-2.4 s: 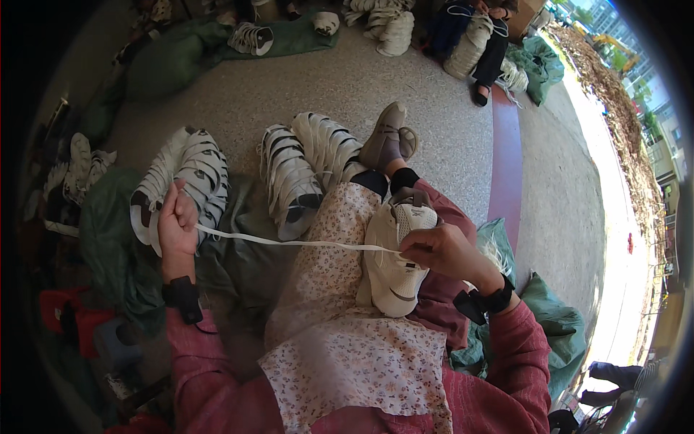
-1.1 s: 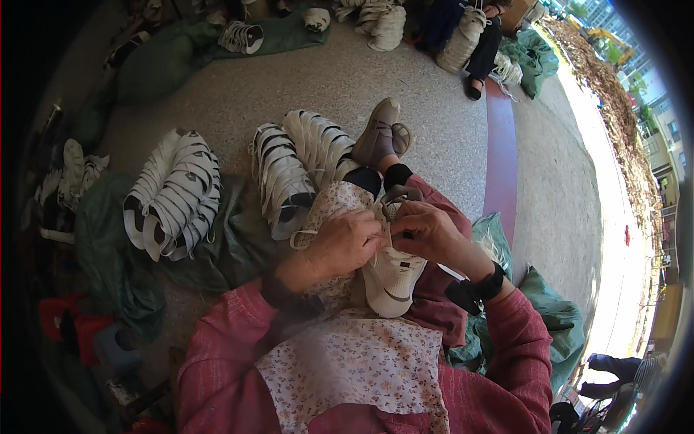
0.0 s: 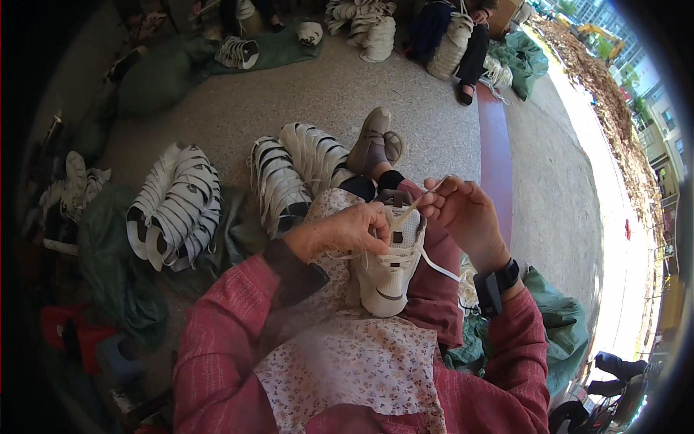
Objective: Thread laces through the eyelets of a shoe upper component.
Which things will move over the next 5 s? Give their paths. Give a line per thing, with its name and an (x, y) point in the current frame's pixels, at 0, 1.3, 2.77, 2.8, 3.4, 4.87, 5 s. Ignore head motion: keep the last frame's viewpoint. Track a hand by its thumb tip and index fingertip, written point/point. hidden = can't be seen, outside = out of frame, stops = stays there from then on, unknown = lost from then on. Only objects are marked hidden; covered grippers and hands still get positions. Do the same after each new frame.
white flat shoelace: (399, 233) (377, 237) (394, 250) (392, 250) (391, 252) (416, 230) (393, 256)
left hand: (386, 257)/(382, 248) (215, 152)/(237, 180) (412, 212)/(409, 202) (412, 213)/(410, 202) (410, 213)/(409, 205) (410, 211)/(413, 201) (412, 212)/(415, 200)
right hand: (461, 180)/(443, 189) (482, 244)/(470, 251) (448, 241)/(448, 236) (440, 240)/(441, 233) (412, 248)/(411, 240) unknown

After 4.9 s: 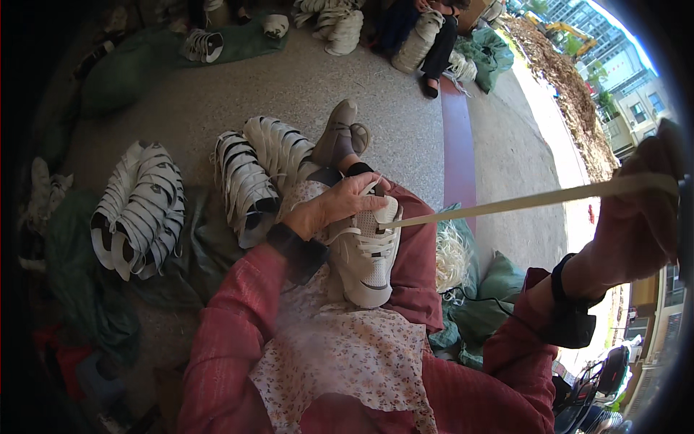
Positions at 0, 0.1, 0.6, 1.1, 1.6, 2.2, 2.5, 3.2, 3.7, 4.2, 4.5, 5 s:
white flat shoelace: (418, 220) (370, 248) (373, 244) (371, 248) (330, 220) (368, 241) (371, 245) (362, 235) (357, 232) (365, 224) (330, 223) (353, 239)
left hand: (385, 203)/(387, 192) (388, 203)/(388, 191) (377, 199)/(384, 176) (358, 237)/(366, 236) (241, 178)/(257, 200) (349, 239)/(349, 230) (362, 234)/(366, 223) (358, 233)/(359, 227) (353, 224)/(350, 219) (352, 214)/(350, 227) (273, 182)/(269, 179) (329, 244)/(324, 235)

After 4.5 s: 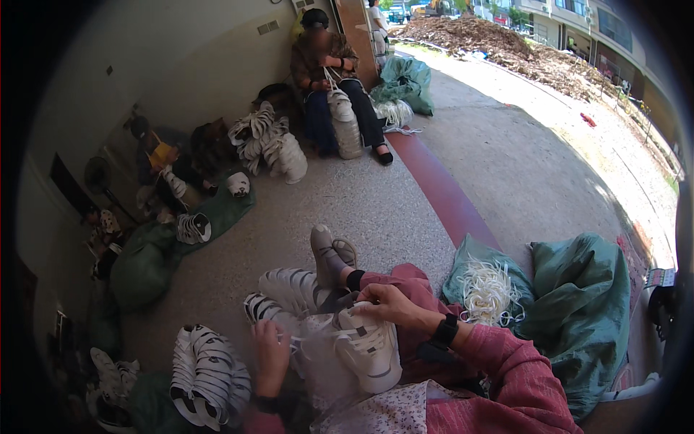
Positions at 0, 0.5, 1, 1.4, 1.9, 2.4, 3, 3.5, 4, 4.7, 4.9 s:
white flat shoelace: (342, 336) (362, 341) (363, 341) (365, 339) (367, 339) (361, 334) (354, 338) (304, 354) (299, 367) (369, 335) (364, 338)
left hand: (283, 329)/(279, 328) (345, 353)/(338, 348) (344, 352)/(338, 347) (343, 352)/(337, 349) (351, 354)/(345, 348) (348, 354)/(344, 352) (319, 337)/(323, 357) (148, 377)/(163, 378) (118, 412)/(130, 423) (357, 325)/(354, 323) (356, 333)/(351, 331)

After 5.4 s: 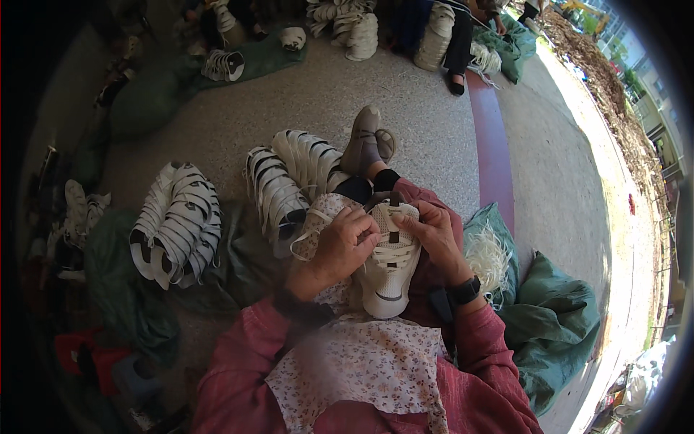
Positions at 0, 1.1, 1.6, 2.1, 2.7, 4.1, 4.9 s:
white flat shoelace: (389, 251) (388, 251) (387, 252) (387, 253) (406, 241) (394, 251) (392, 251)
left hand: (377, 237)/(372, 234) (385, 239)/(379, 238) (381, 236)/(376, 218) (385, 243)/(389, 209) (379, 214)/(388, 218) (378, 250)/(373, 245) (375, 237)/(379, 231)
right hand: (399, 219)/(395, 212) (393, 220)/(391, 215) (392, 221)/(388, 213) (400, 250)/(403, 242) (574, 239)/(573, 245) (419, 252)/(420, 245) (415, 250)/(411, 238)

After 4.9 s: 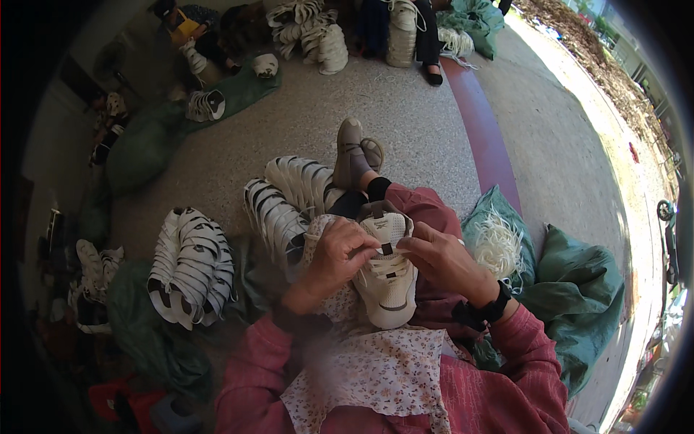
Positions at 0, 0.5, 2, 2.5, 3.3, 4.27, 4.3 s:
white flat shoelace: (388, 261) (389, 265) (432, 224) (469, 209) (460, 216) (423, 239) (423, 240)
left hand: (370, 250)/(372, 244) (376, 243)/(366, 241) (368, 255)/(363, 249) (366, 247)/(370, 241) (389, 250)/(384, 241) (386, 223)/(371, 192) (389, 220)/(376, 192)
right hand: (411, 256)/(404, 245) (413, 265)/(417, 275) (535, 179)/(517, 163) (572, 166)/(546, 154) (574, 168)/(566, 152) (559, 216)/(559, 210) (557, 222)/(557, 216)

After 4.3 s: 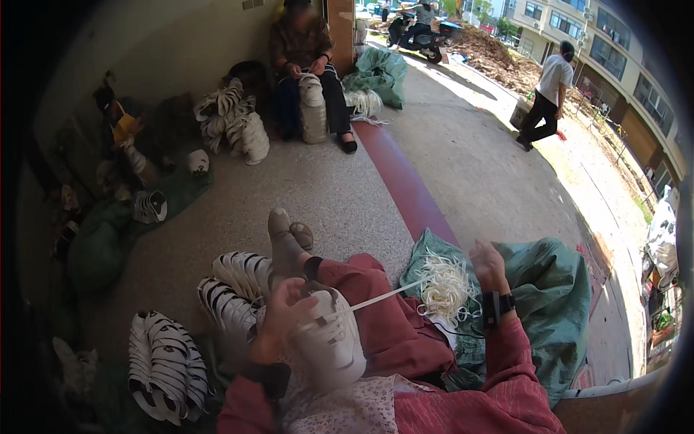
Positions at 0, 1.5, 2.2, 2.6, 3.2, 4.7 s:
white flat shoelace: (363, 304) (335, 319) (348, 318) (348, 317) (348, 322) (323, 332)
left hand: (316, 298)/(301, 278) (331, 314)/(332, 310) (329, 315)/(328, 311) (330, 316)/(328, 311) (330, 316)/(328, 309) (316, 301)/(319, 291)
right hand: (483, 241)/(481, 236) (347, 309)/(347, 314) (345, 314)/(330, 297) (343, 319)/(334, 302) (339, 318)/(333, 301) (336, 324)/(335, 320)

